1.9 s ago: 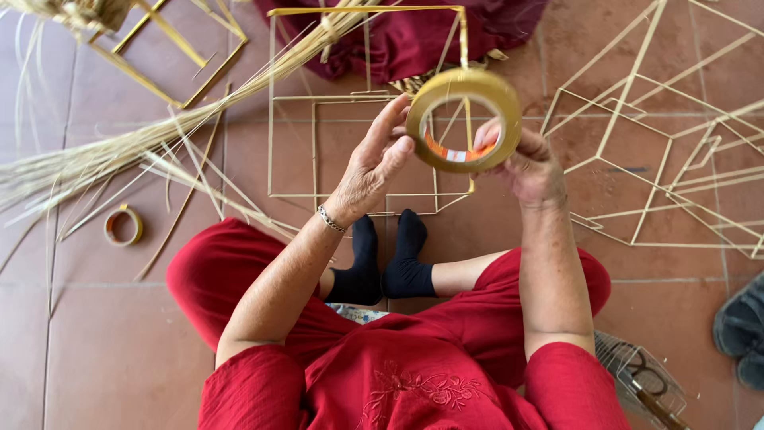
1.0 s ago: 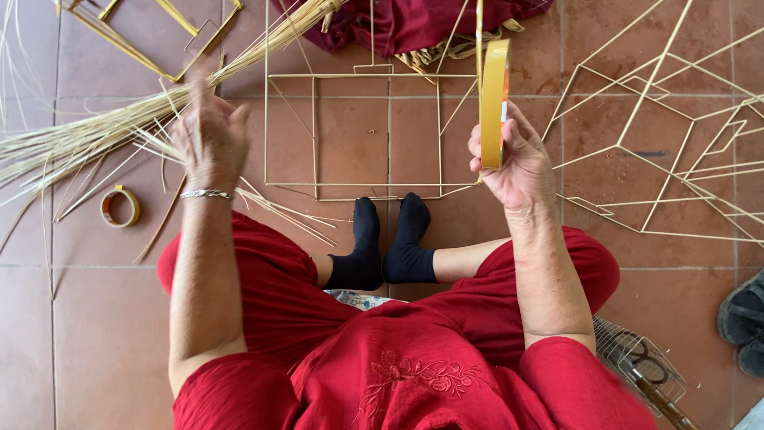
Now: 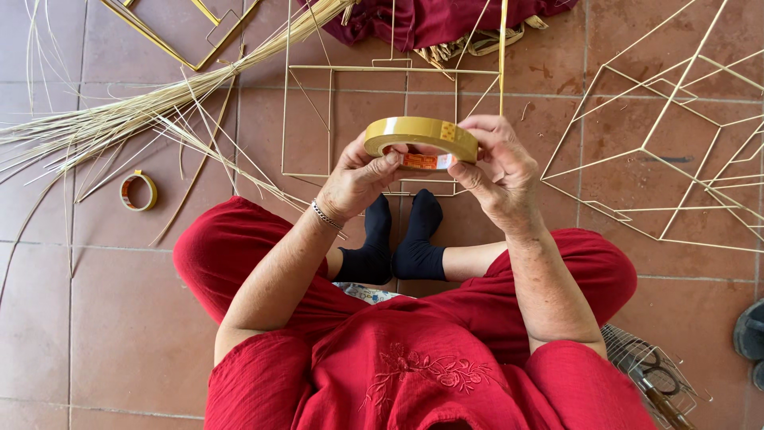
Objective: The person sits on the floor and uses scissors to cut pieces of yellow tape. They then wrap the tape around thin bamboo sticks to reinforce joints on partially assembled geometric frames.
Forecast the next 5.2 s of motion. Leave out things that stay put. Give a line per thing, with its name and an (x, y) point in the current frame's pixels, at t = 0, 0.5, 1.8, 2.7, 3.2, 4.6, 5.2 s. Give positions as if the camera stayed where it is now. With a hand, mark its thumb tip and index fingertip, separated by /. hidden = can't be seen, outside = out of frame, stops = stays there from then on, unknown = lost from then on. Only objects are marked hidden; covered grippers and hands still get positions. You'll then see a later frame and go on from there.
large yellow tape roll: (421, 143) (412, 160) (379, 172) (384, 175) (386, 176) (390, 180) (393, 183)
left hand: (396, 152)/(407, 132) (398, 167)/(399, 139) (394, 182)/(380, 157) (397, 182)/(387, 156) (401, 184)/(391, 160) (404, 192)/(395, 166) (408, 193)/(396, 167)
right hand: (451, 169)/(457, 143) (433, 178)/(448, 143) (415, 178)/(411, 167) (422, 160)/(415, 160) (422, 171)/(419, 168) (424, 180)/(421, 170) (422, 170)/(429, 174)

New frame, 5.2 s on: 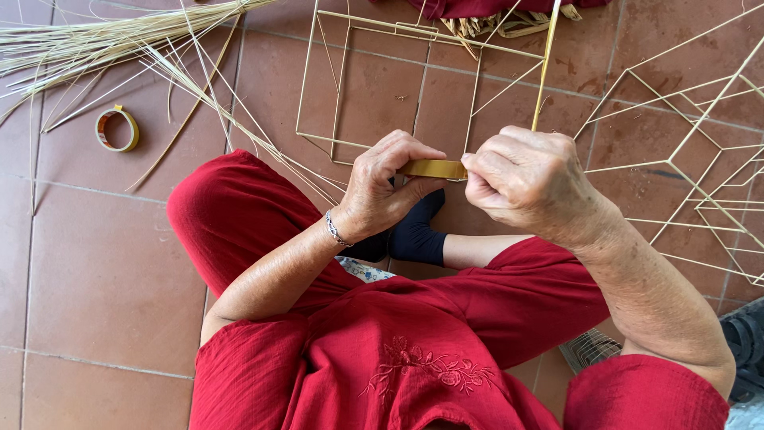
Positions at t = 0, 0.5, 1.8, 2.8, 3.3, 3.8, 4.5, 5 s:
large yellow tape roll: (432, 171) (434, 164) (412, 147) (468, 110) (445, 125) (438, 113) (446, 116) (446, 116)
large black-handled scissors: hidden hidden (574, 293) (610, 309) (538, 257) (498, 237) stops
left hand: (443, 184)/(438, 155) (443, 175)/(438, 146) (356, 138)/(374, 115) (433, 122)/(434, 90) (415, 126)/(422, 89) (423, 139)/(428, 101) (429, 145)/(433, 103) (430, 146)/(434, 104)
right hand: (468, 162)/(476, 168) (476, 167)/(480, 162) (648, 243)/(642, 242) (617, 300)/(600, 292) (623, 294)/(490, 246) (586, 258)/(458, 252) stops

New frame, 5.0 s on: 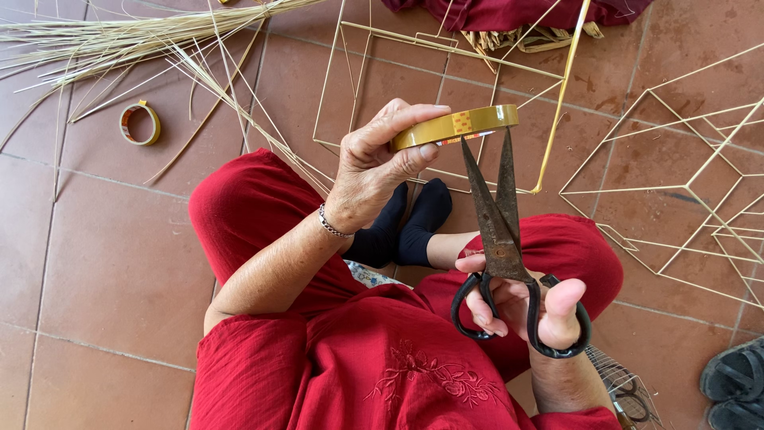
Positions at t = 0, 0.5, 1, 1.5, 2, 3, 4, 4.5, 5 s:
large yellow tape roll: (455, 127) (454, 126) (454, 126) (448, 122) (443, 114) (453, 134) (446, 118) (457, 135) (448, 130)
right hand: (593, 285)/(463, 264) (592, 284)/(465, 261) (593, 283)/(464, 261) (597, 281)/(465, 266) (596, 276)/(466, 267) (590, 281)/(461, 263) (592, 276)/(466, 267) (571, 292)/(460, 252) (584, 283)/(461, 261)

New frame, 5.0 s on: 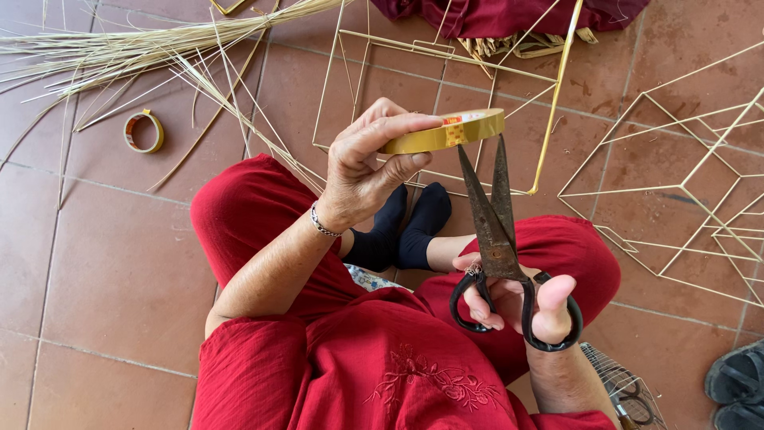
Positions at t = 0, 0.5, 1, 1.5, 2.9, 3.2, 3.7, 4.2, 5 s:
large yellow tape roll: (443, 131) (444, 128) (457, 155) (441, 144) (480, 245) (469, 249) (487, 201) (461, 241) (456, 204)
large black-handled scissors: (499, 257) (488, 257) (500, 254) (722, 287) hidden hidden hidden hidden hidden
left hand: (430, 162)/(434, 120) (434, 166)/(437, 124) (445, 180)/(455, 146) (411, 153)/(432, 129) (491, 211)/(490, 214) (479, 210)/(474, 215) (462, 260)/(459, 191) (442, 262)/(454, 245) (475, 225)/(476, 192)
right hand: (581, 282)/(460, 262) (557, 292)/(456, 252) (575, 293)/(464, 250) (715, 364)/(689, 251) (535, 235)/(535, 202) (505, 226)/(508, 216) (538, 195)/(545, 200) (546, 222)/(552, 224) (543, 194)/(545, 194)

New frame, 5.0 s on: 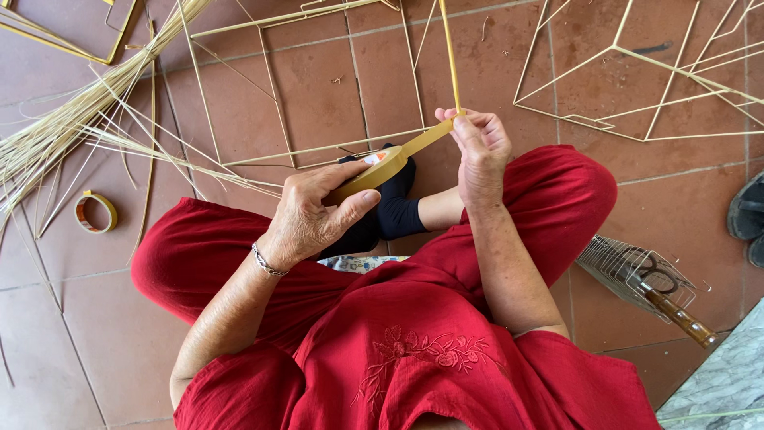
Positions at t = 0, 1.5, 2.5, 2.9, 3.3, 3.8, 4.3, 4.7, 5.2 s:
large yellow tape roll: (365, 177) (212, 205) (268, 189) (267, 178) (271, 186) (369, 191) (465, 197) (502, 135) (493, 160)
box-shaped bamboo frame: (322, 66) (369, 61) (384, 62) (378, 49) (361, 35) (372, 8) outside outside outside
left hand: (373, 195)/(365, 160) (254, 197)/(221, 207) (334, 179)/(324, 173) (338, 171)/(330, 168) (342, 171)/(338, 163) (396, 181)/(389, 182) (498, 154)/(483, 155) (542, 90)/(527, 88) (510, 130)/(500, 123)
right hand: (460, 121)/(463, 119) (514, 87)/(510, 88) (563, 18)/(569, 23) (462, 88)/(460, 87) (521, 59)/(536, 52) (547, 11)/(566, 8) outside (552, 69)/(533, 74) (578, 33)/(555, 41)

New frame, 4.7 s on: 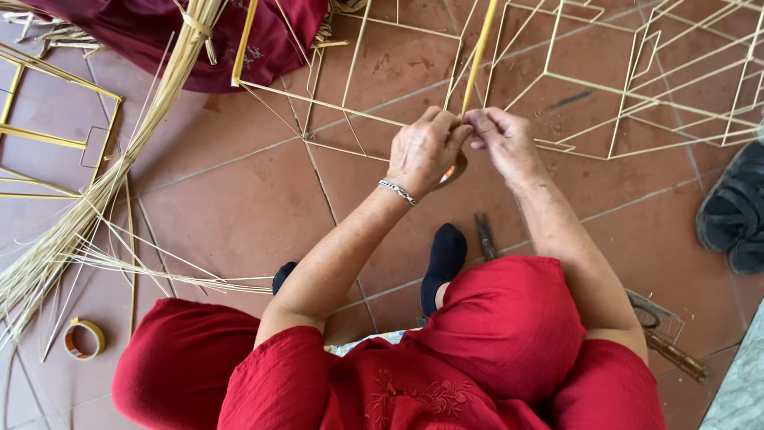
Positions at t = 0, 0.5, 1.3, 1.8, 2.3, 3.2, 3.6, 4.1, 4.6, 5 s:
large yellow tape roll: (449, 170) (445, 192) (397, 190) (437, 158) (430, 193) (417, 185) (387, 200) (312, 170) (265, 139) hidden
box-shaped bamboo frame: (364, 54) (371, 45) (359, 78) (391, 93) (375, 99) (396, 69) (402, 67) (415, 94) (421, 89) (423, 92)
left hand: (470, 127)/(459, 128) (451, 164)/(442, 160) (451, 150)/(442, 148) (421, 192)/(422, 151) (437, 230)/(440, 217) (403, 195)/(408, 190) (406, 206)/(408, 200) (309, 163)/(310, 173) (310, 143)/(264, 142) (307, 139)/(305, 131)
right hand: (477, 109)/(465, 116) (485, 79)/(470, 88) (463, 90)/(453, 111) (461, 113)/(456, 118) (476, 109)/(462, 125) (483, 161)/(494, 144) (492, 154)/(492, 140) (526, 128)/(527, 115) (533, 127)/(533, 119) (532, 127)/(548, 114)

